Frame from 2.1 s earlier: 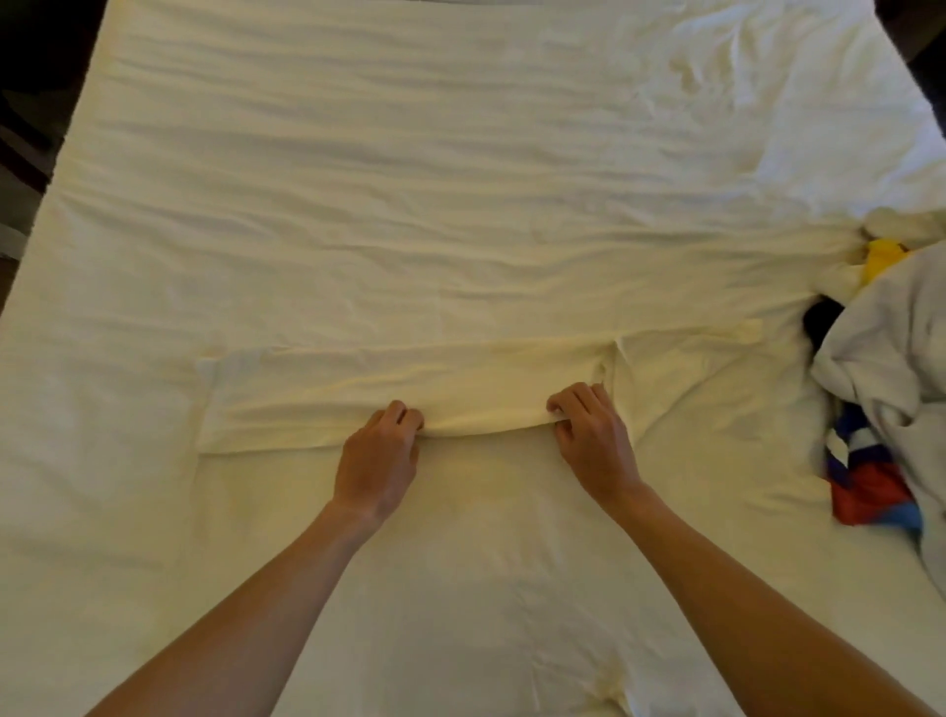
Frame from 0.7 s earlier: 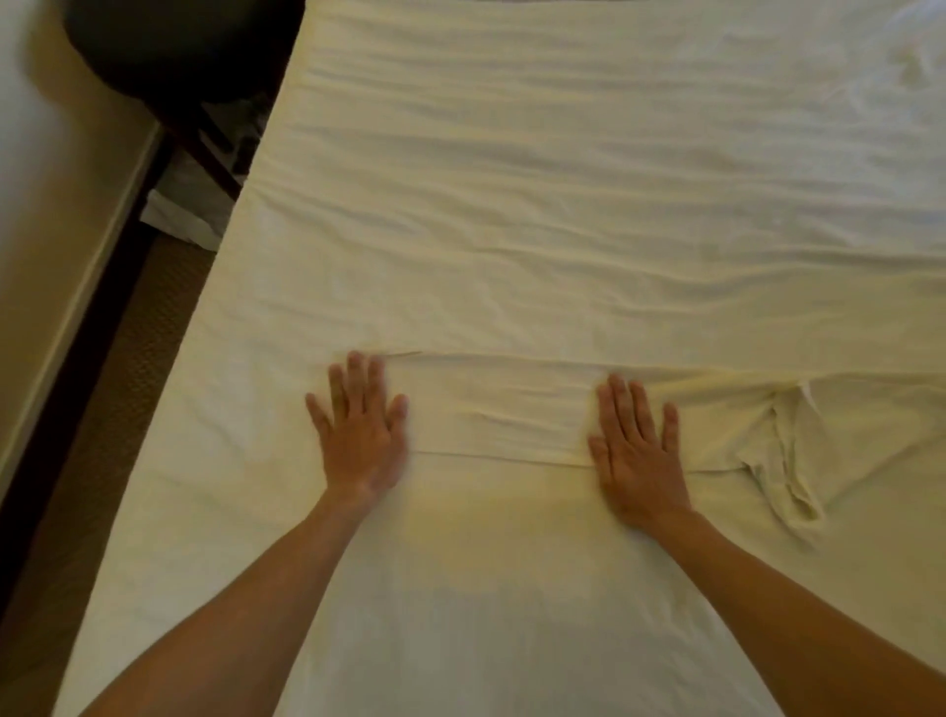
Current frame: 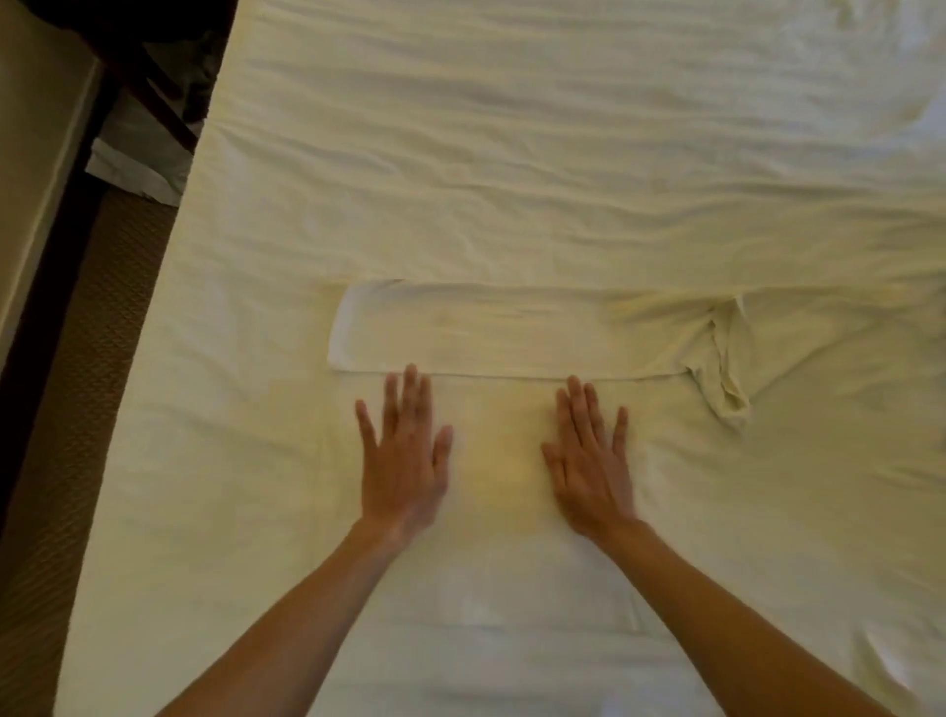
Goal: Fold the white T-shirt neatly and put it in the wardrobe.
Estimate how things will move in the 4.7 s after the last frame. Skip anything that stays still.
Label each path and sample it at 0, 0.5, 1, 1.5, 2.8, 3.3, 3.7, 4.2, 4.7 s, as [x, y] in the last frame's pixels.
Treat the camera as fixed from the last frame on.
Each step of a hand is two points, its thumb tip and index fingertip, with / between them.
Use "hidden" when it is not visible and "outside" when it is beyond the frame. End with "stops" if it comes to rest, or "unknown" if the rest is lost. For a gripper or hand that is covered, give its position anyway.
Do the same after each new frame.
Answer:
white T-shirt with football player print: [613, 444] [619, 466] [653, 494] [687, 498] [659, 423] [625, 412] [620, 407] [659, 401] [652, 404]
left hand: [444, 426]/[421, 378] [609, 611]/[597, 567] outside/[787, 662] [842, 701]/[808, 683] [743, 361]/[722, 353] [742, 374]/[726, 366] [722, 380]/[729, 379] [818, 337]/[777, 408] [762, 443]/[804, 418]
right hand: [548, 442]/[563, 392] [747, 575]/[728, 531] [889, 688]/outside [943, 653]/[935, 681] outside [856, 399]/[856, 376] [875, 352]/[868, 347] [838, 453]/[835, 445] [894, 479]/[894, 461]

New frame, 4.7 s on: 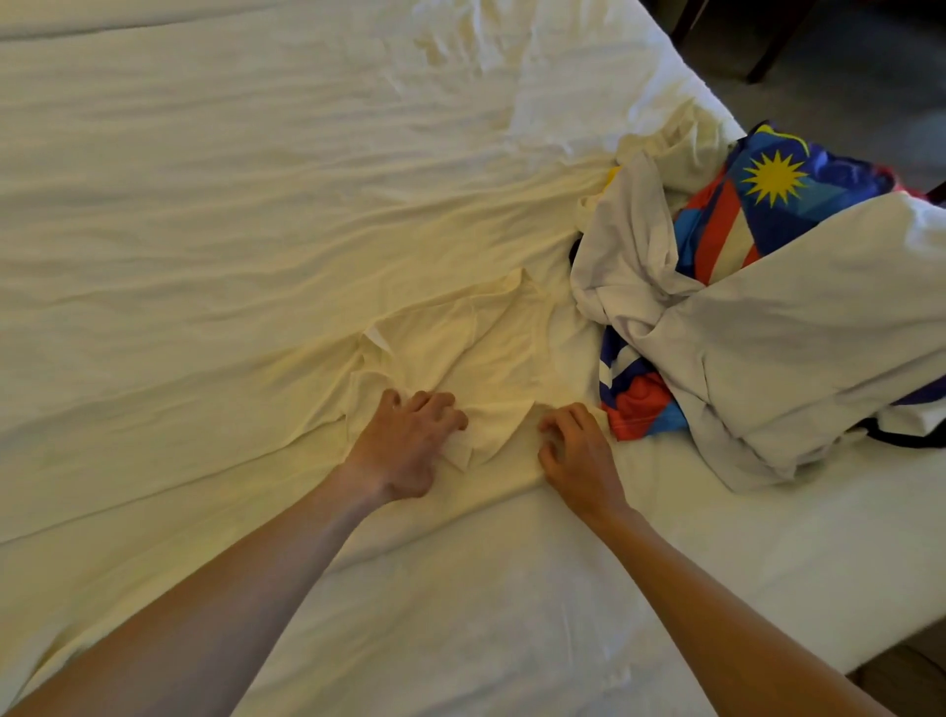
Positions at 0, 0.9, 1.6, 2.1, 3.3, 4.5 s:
white T-shirt with football player print: [303, 466] [277, 474] [283, 478] [277, 475] [288, 482] [250, 481]
left hand: [424, 461]/[457, 421] [413, 502]/[408, 499] [323, 392]/[318, 417] [427, 444]/[419, 471] [394, 471]/[391, 479] outside
right hand: [551, 446]/[543, 431] [522, 408]/[526, 431] [525, 408]/[525, 424] [541, 397]/[536, 431] [469, 503]/[477, 448] [164, 529]/[172, 529]

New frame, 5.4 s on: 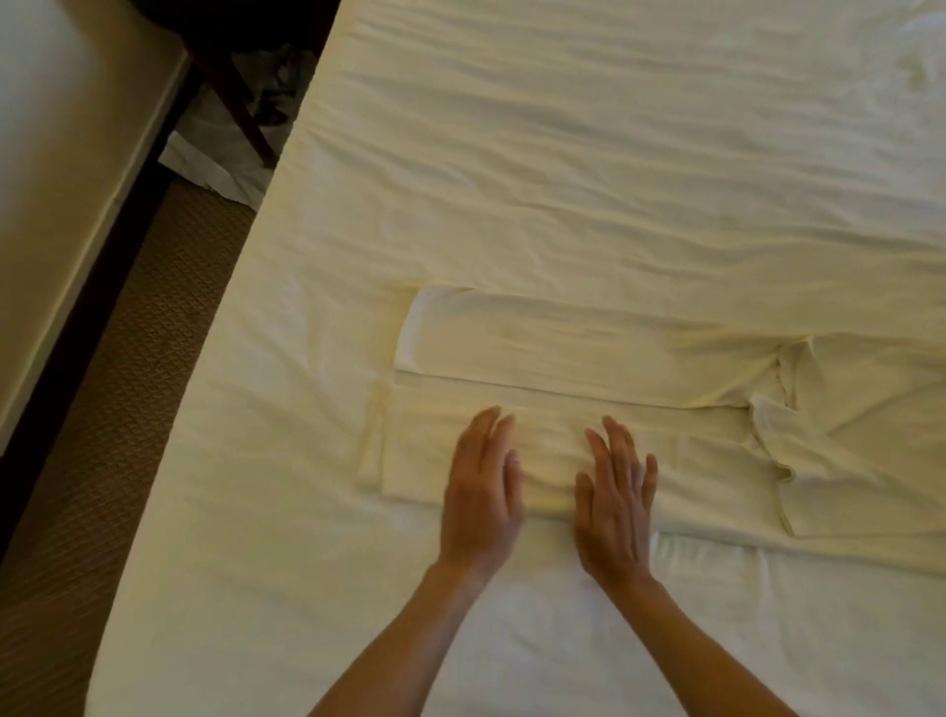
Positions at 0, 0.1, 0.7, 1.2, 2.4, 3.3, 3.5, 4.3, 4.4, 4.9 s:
white T-shirt with football player print: [695, 429] [697, 431] [686, 428] [685, 425] [671, 418] [782, 445] [779, 445] [792, 445] stops
left hand: [507, 450]/[505, 417] [599, 462]/[596, 423] [601, 472]/[578, 421] [596, 459]/[553, 422] [454, 305]/[434, 290] [649, 322]/[644, 318] [644, 328]/[646, 312] [666, 307]/[664, 302] [636, 303]/[652, 300] [551, 356]/[615, 342]
right hand: [586, 472]/[586, 432] [631, 478]/[643, 438] [646, 499]/[655, 454] [721, 515]/[736, 464] [399, 510]/[402, 470] [669, 494]/[678, 493] [652, 490]/[669, 485] [690, 493]/[713, 477] [681, 493]/[729, 467] [558, 478]/[585, 464]

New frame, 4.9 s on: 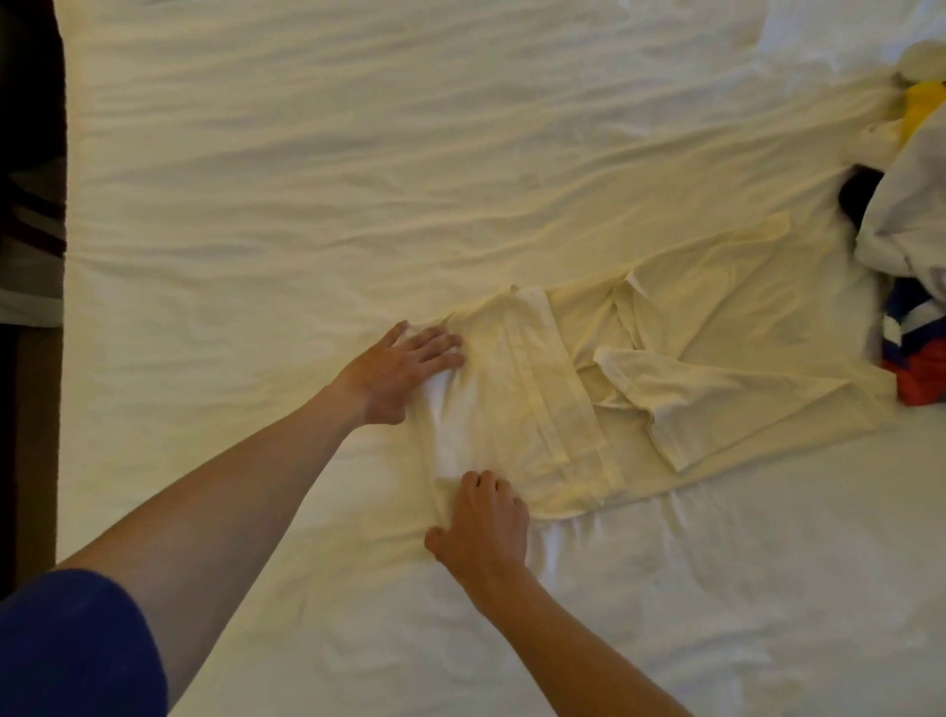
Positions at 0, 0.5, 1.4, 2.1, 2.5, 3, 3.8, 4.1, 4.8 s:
white T-shirt with football player print: [643, 384] [608, 393] [716, 371] [699, 365] [555, 407] [559, 471] [567, 488] [564, 478] [583, 473]
left hand: [403, 391]/[458, 352] [359, 342]/[372, 350] [714, 241]/[694, 246] [619, 277]/[590, 274] [444, 422]/[442, 448] [441, 512]/[456, 553] [443, 515]/[427, 520] [519, 460]/[509, 412] [469, 466]/[474, 476]
right hand: [440, 515]/[465, 487] [416, 512]/[414, 513] [804, 426]/[804, 417] [697, 438]/[698, 445] [648, 430]/[639, 428] [693, 487]/[680, 510] [617, 478]/[624, 423] [590, 445]/[582, 392] [667, 423]/[664, 417]

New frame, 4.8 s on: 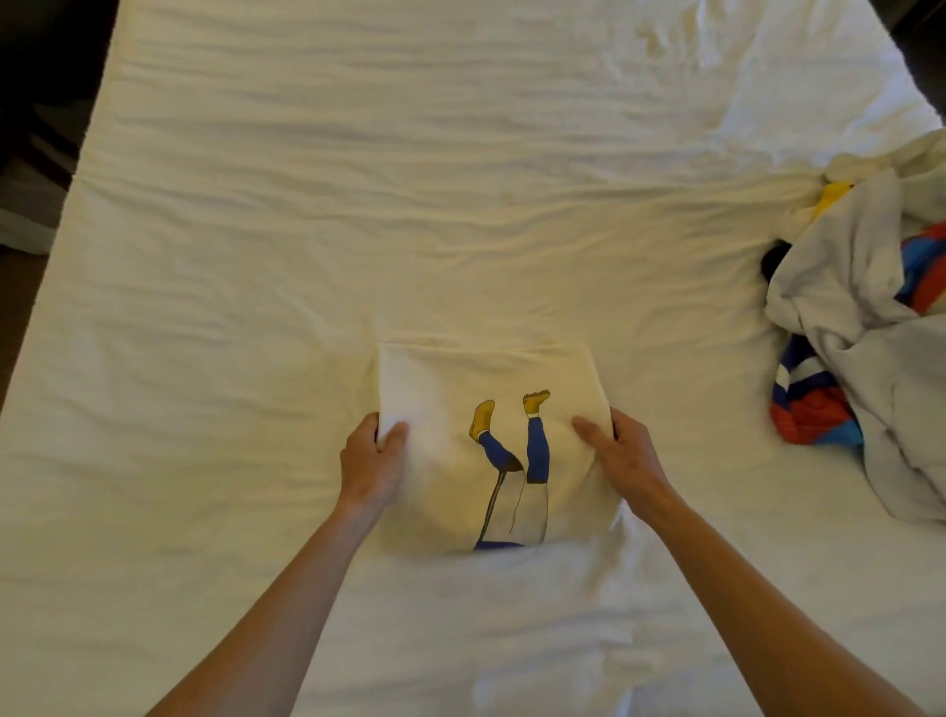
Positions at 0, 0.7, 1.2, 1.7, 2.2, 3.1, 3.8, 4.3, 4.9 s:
white T-shirt with football player print: [498, 446] [537, 429] [515, 433] [473, 449] [471, 446] [478, 446] [484, 448] stops
left hand: [399, 423]/[402, 434] [391, 393]/[430, 410] [417, 440]/[421, 463] [385, 466]/[369, 470] [382, 466]/[365, 469] [369, 479]/[379, 509] [475, 470]/[456, 425] [424, 394]/[410, 356] [405, 432]/[383, 459]
right hand: [577, 414]/[578, 411] [420, 443]/[420, 420] [607, 435]/[612, 429] [592, 429]/[588, 420] [585, 403]/[580, 432] [580, 464]/[600, 505] [512, 467]/[511, 423] [518, 388]/[523, 341] [558, 399]/[564, 419]

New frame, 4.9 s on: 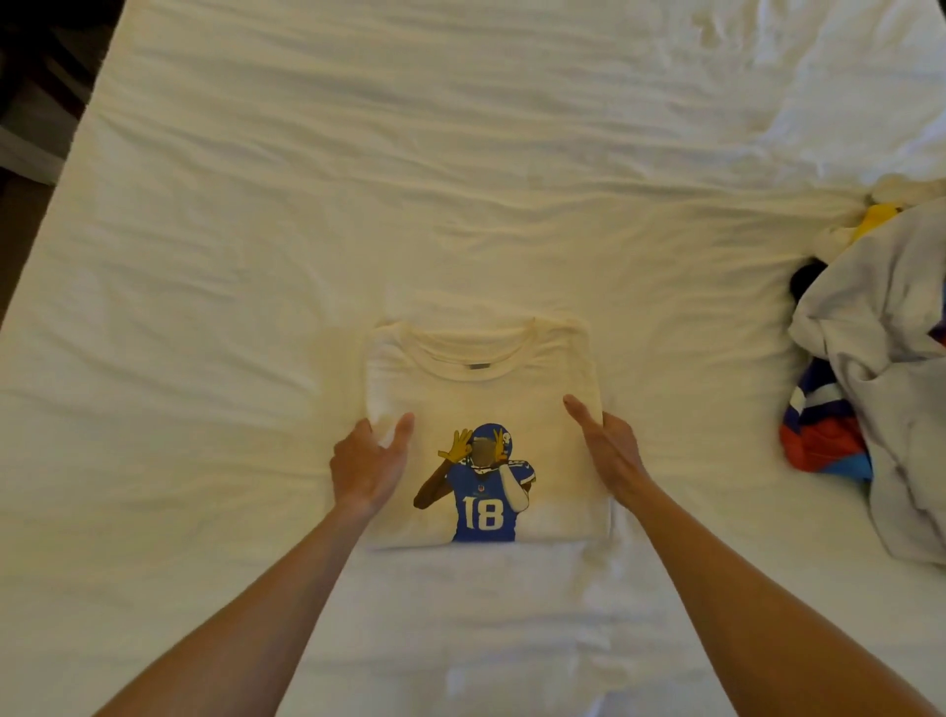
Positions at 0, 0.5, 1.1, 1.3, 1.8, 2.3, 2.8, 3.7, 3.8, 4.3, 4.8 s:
white T-shirt with football player print: [485, 436] [454, 341] hidden hidden hidden hidden hidden hidden hidden hidden hidden
left hand: [404, 412]/[379, 436] [283, 273]/[294, 284] unknown
right hand: [565, 396]/[568, 417] [601, 248]/[597, 258] unknown

